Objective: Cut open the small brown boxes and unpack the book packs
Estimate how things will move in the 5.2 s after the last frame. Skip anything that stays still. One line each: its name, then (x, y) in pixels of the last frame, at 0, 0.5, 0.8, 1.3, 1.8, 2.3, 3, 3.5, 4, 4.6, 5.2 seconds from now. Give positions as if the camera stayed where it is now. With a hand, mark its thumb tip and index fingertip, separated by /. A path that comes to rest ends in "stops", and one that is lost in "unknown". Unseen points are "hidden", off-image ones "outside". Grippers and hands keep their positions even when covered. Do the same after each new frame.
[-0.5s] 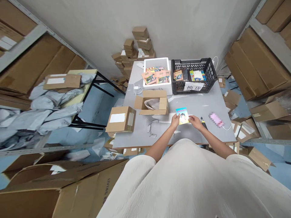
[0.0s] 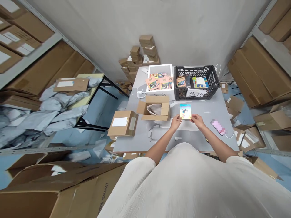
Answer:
colorful cartoon book pack: (186, 111) (184, 91) (181, 82) stops
open small brown cardboard box: (155, 109) (155, 109) (155, 109) (155, 109) (155, 109) (159, 109) (159, 109) (163, 111) (157, 118) (90, 136) (85, 157)
left hand: (183, 117)/(182, 116) (181, 96)/(181, 95) (179, 96)/(179, 93) (175, 101)/(176, 98) (152, 114)/(152, 109) (147, 117)/(146, 110) (148, 114)/(148, 112) (151, 119)/(153, 118) (143, 133)/(144, 129) (79, 160)/(82, 154) (80, 167)/(75, 160)
right hand: (189, 116)/(191, 116) (188, 96)/(189, 95) (185, 95)/(186, 93) (181, 100)/(182, 100) (173, 117)/(171, 113) (170, 121)/(171, 111) (169, 119)/(171, 111) (175, 116)/(176, 115) (172, 124)/(171, 121) (110, 137)/(109, 129) (102, 145)/(98, 142)

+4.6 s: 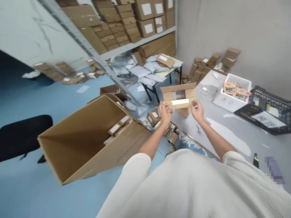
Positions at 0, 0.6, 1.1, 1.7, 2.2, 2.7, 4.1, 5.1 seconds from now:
open small brown cardboard box: (179, 98) (158, 109) hidden hidden hidden hidden hidden hidden
taped small brown box with white labels: (184, 111) (184, 111) (187, 105) (190, 106) (211, 115) (230, 130) (230, 133) (230, 132)
black and yellow utility knife: (256, 161) (256, 161) (256, 161) (256, 161) (256, 161) (256, 161) (256, 161) (256, 154)
left hand: (166, 108)/(168, 105) (153, 113)/(153, 107) (171, 109)/(172, 104) (183, 112)/(183, 106) (204, 121)/(205, 115) (223, 138)/(223, 131) (230, 124)/(224, 118) (224, 129)/(221, 126)
right hand: (191, 106)/(192, 101) (171, 109)/(169, 105) (186, 112)/(186, 109) (191, 116)/(193, 112) (214, 125)/(216, 121) (237, 142)/(237, 137) (243, 138)/(248, 136) (251, 153)/(248, 152)

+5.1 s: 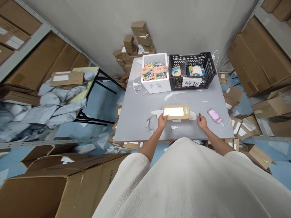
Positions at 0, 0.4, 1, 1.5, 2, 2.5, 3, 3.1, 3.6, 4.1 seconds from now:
black and yellow utility knife: (200, 116) (201, 119) (204, 114) (178, 111) (172, 111) (172, 110) (172, 110) (172, 110) (176, 110) (183, 109)
left hand: (166, 115)/(165, 113) (171, 120)/(171, 116) (171, 125)/(172, 116) (172, 125)/(173, 114) (172, 125)/(173, 115) (172, 125)/(174, 115) (172, 125)/(173, 115) (172, 125)/(173, 115) (173, 123)/(173, 114) (174, 121)/(172, 114)
right hand: (198, 117)/(197, 117) (201, 124)/(202, 121) (203, 117)/(204, 116) (180, 112)/(179, 110) (174, 113)/(175, 111) (173, 112)/(174, 110) (173, 111)/(174, 111) (174, 111)/(174, 111) (178, 111)/(178, 110) (186, 110)/(187, 111)

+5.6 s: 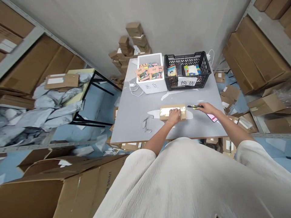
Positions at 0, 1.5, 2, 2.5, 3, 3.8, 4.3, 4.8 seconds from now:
black and yellow utility knife: (196, 107) (191, 114) (192, 116) (195, 116) (193, 115) (192, 114) (190, 111) (176, 106)
left hand: (180, 119)/(181, 113) (180, 120)/(181, 113) (180, 120)/(181, 113) (181, 115)/(180, 108) (177, 112)/(179, 104) (178, 112)/(178, 105) (177, 114)/(177, 108) (170, 121)/(172, 117)
right hand: (196, 108)/(197, 108) (190, 116)/(193, 119) (190, 116)/(194, 119) (194, 116)/(196, 117) (193, 117)/(192, 114) (193, 115)/(192, 111) (191, 114)/(190, 111) (177, 108)/(177, 107)

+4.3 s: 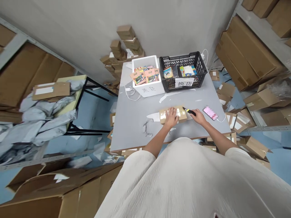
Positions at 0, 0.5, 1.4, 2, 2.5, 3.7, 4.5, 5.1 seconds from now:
black and yellow utility knife: (190, 111) (175, 107) (184, 110) (185, 109) (188, 112) (188, 114) (191, 119) (192, 117)
left hand: (177, 116)/(177, 109) (170, 123)/(172, 119) (180, 114)/(175, 107) (175, 122)/(180, 113) (177, 123)/(179, 116) (176, 124)/(179, 116) (176, 124)/(179, 116) (178, 118)/(178, 110)
right hand: (191, 114)/(190, 111) (177, 110)/(176, 108) (184, 113)/(185, 112) (185, 111)/(186, 112) (188, 112)/(190, 116) (188, 117)/(191, 116) (189, 121)/(192, 121) (190, 118)/(192, 119)

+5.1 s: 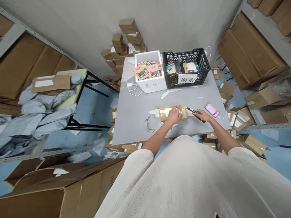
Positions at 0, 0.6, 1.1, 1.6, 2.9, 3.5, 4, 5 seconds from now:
black and yellow utility knife: (194, 113) (192, 114) (191, 113) (197, 107) (193, 105) (191, 107) (192, 103) (174, 107)
left hand: (180, 114)/(180, 106) (178, 113)/(181, 105) (179, 110)/(180, 104) (178, 110)/(180, 105) (168, 112)/(163, 106) (169, 114)/(163, 108) (168, 114)/(165, 107) (168, 118)/(171, 112)
right hand: (192, 113)/(195, 115) (193, 116)/(190, 112) (192, 115)/(190, 111) (197, 110)/(196, 106) (192, 108)/(193, 107) (189, 110)/(191, 109) (191, 106)/(191, 104) (174, 109)/(175, 108)

